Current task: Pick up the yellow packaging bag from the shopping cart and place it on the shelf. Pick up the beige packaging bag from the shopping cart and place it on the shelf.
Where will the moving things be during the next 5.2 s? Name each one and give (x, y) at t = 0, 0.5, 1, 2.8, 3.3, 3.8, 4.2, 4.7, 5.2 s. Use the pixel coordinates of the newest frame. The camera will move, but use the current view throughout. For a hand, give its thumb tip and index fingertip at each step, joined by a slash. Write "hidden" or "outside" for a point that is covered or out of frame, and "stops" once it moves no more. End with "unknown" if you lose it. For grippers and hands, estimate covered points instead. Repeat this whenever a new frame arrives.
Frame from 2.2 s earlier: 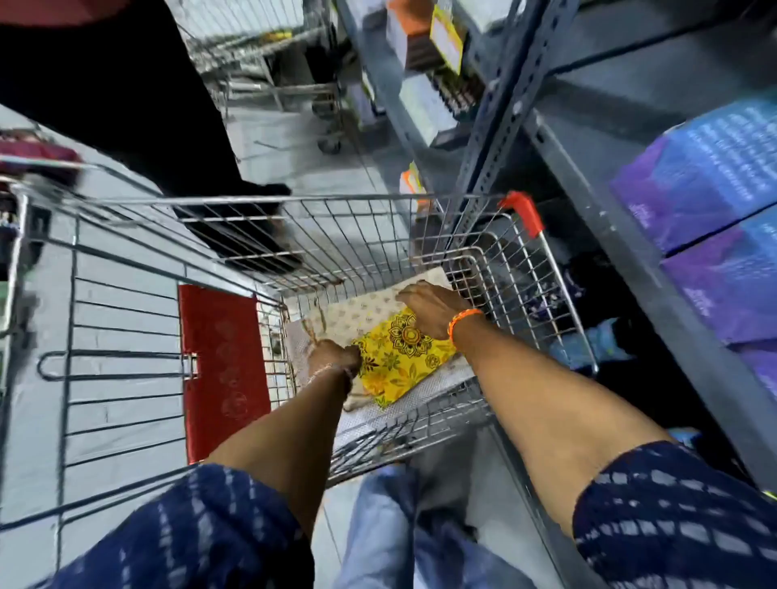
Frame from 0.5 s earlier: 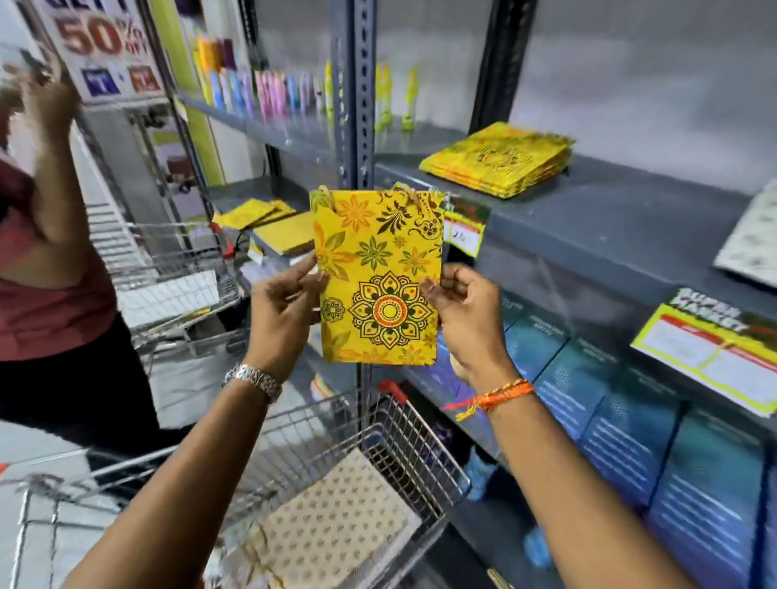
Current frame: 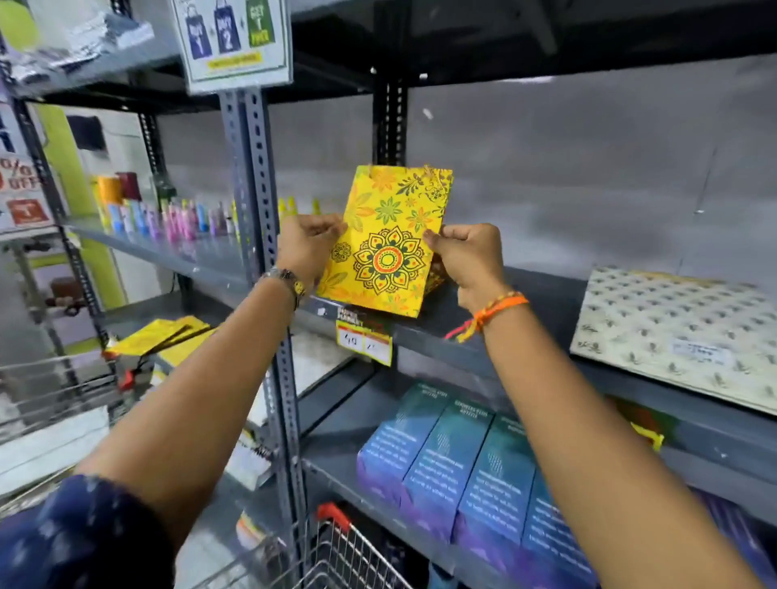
yellow floral paper bag: (386, 240) (396, 258) stops
beige patterned paper bag: hidden hidden hidden outside outside (342, 440) (566, 348) (693, 295) (691, 328)
left hand: (340, 226)/(340, 222) (357, 239)/(366, 245) (329, 227)/(338, 215) outside outside (235, 417)/(243, 405) (416, 254)/(411, 271) (594, 234)/(584, 221) (597, 286)/(590, 279)
right hand: (422, 236)/(422, 244) (419, 258)/(442, 259) (437, 216)/(457, 222) outside (294, 552)/(302, 546) (415, 440)/(426, 448) (654, 378)/(674, 334) outside outside

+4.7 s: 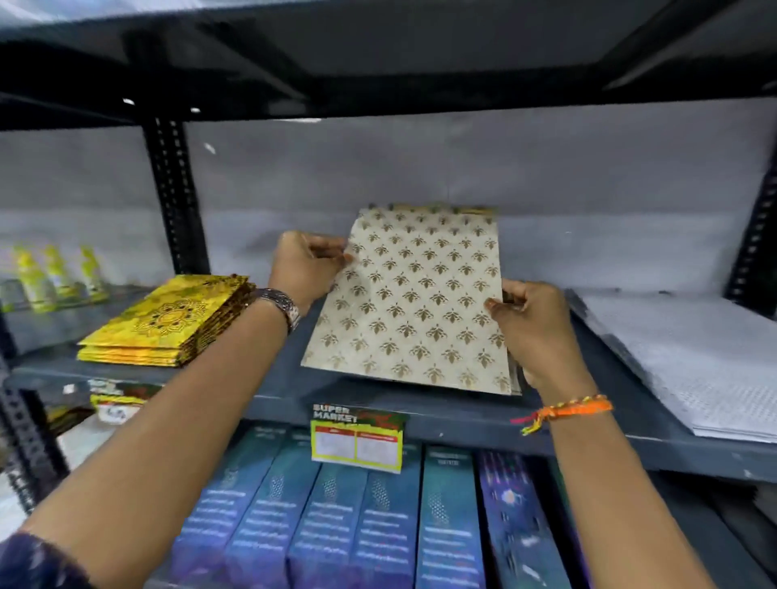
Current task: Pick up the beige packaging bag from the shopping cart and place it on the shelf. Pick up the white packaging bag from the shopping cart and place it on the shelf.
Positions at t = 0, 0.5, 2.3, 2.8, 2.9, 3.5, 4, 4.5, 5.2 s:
beige patterned paper bag: (416, 304) (432, 327) hidden hidden hidden hidden hidden (443, 327) (443, 327)
white dotted paper bag: hidden hidden hidden outside outside outside outside (234, 420) (684, 316)
left hand: (351, 259)/(346, 248) (373, 302)/(368, 296) unknown
right hand: (487, 305)/(473, 301) (491, 326)/(500, 340) unknown

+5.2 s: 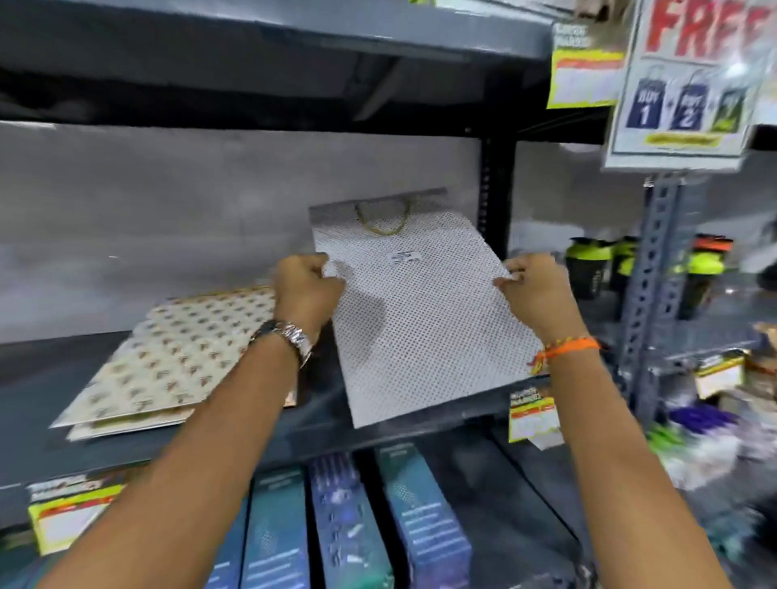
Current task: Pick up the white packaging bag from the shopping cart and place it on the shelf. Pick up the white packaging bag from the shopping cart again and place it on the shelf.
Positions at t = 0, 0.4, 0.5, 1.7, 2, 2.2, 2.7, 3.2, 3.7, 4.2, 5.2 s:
white dotted paper bag: (422, 304) (462, 321) (464, 326) hidden hidden hidden hidden hidden hidden hidden (492, 337)
white dotted paper bag: outside outside outside outside outside outside outside outside outside hidden (268, 394)
left hand: (345, 283)/(341, 266) (398, 308)/(400, 295) (399, 313)/(395, 305) outside unknown
right hand: (497, 280)/(507, 289) (522, 303)/(538, 310) (521, 310)/(535, 314) outside outside outside outside outside outside outside (372, 345)/(372, 318)

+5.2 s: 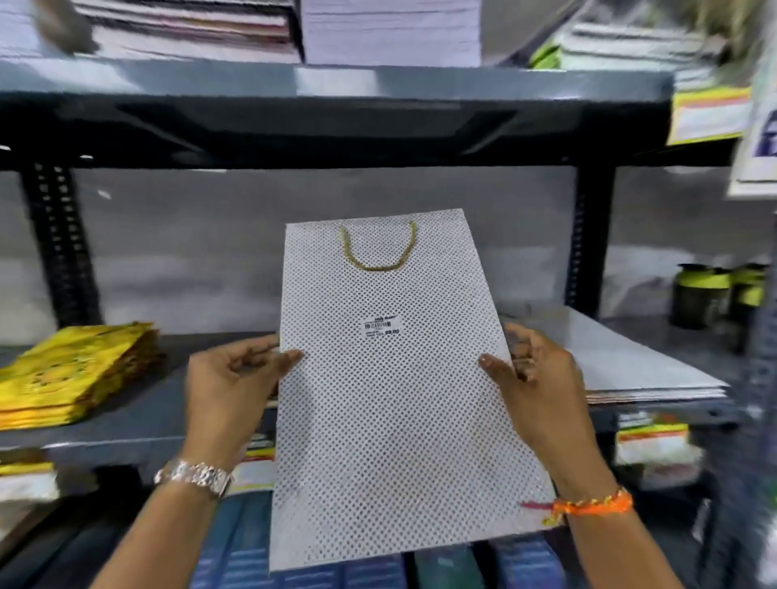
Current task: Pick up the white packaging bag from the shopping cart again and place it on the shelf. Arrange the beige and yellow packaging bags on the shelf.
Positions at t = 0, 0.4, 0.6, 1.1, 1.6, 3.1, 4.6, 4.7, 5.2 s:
beige patterned paper bag: (307, 352) (307, 352) (307, 352) (307, 352) (307, 352) (307, 352) (342, 352) stops
white dotted paper bag: (395, 389) (553, 335) (570, 339) (592, 348) (590, 345) (590, 346) (559, 341) stops
left hand: (314, 355)/(301, 335) (494, 326)/(484, 300) (536, 331)/(499, 311) (580, 384)/(527, 349) (551, 394)/(542, 369) (550, 396)/(546, 377) (273, 397)/(277, 369) (275, 401)/(276, 371) (275, 405)/(271, 379)
right hand: (492, 353)/(493, 329) (622, 314)/(643, 321) (624, 324)/(653, 316) (643, 343)/(647, 326) (688, 395)/(669, 357) (695, 390)/(677, 358) (407, 395)/(405, 380) (404, 401)/(404, 384) (403, 404)/(403, 387)

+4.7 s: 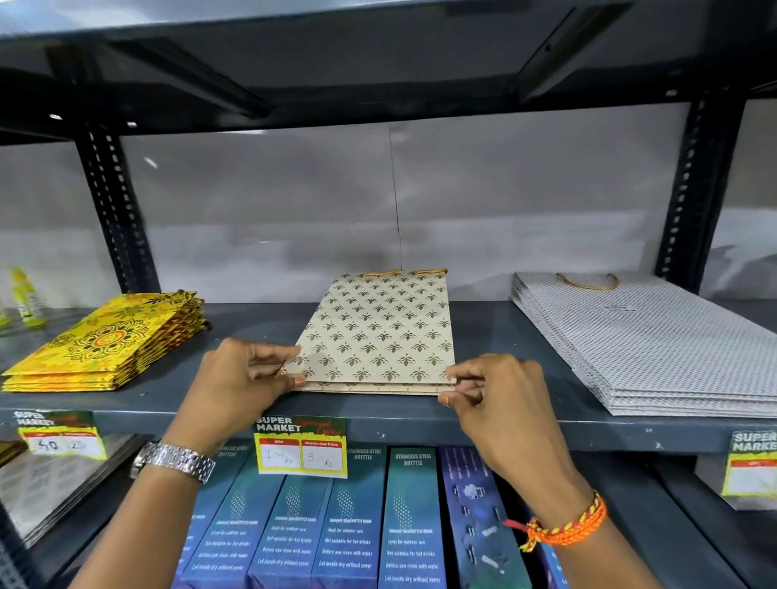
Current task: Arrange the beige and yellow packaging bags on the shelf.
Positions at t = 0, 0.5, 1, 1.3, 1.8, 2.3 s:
beige patterned paper bag: (380, 330) (381, 333) (404, 326) stops
left hand: (302, 383)/(304, 351) (301, 387)/(299, 358) (33, 388)/(30, 358) outside outside/(19, 351) (1, 374)/(16, 356)
right hand: (444, 394)/(444, 374) (442, 397)/(443, 378) (208, 391)/(225, 359) (131, 376)/(128, 362) (114, 382)/(115, 368) (104, 386)/(111, 379)

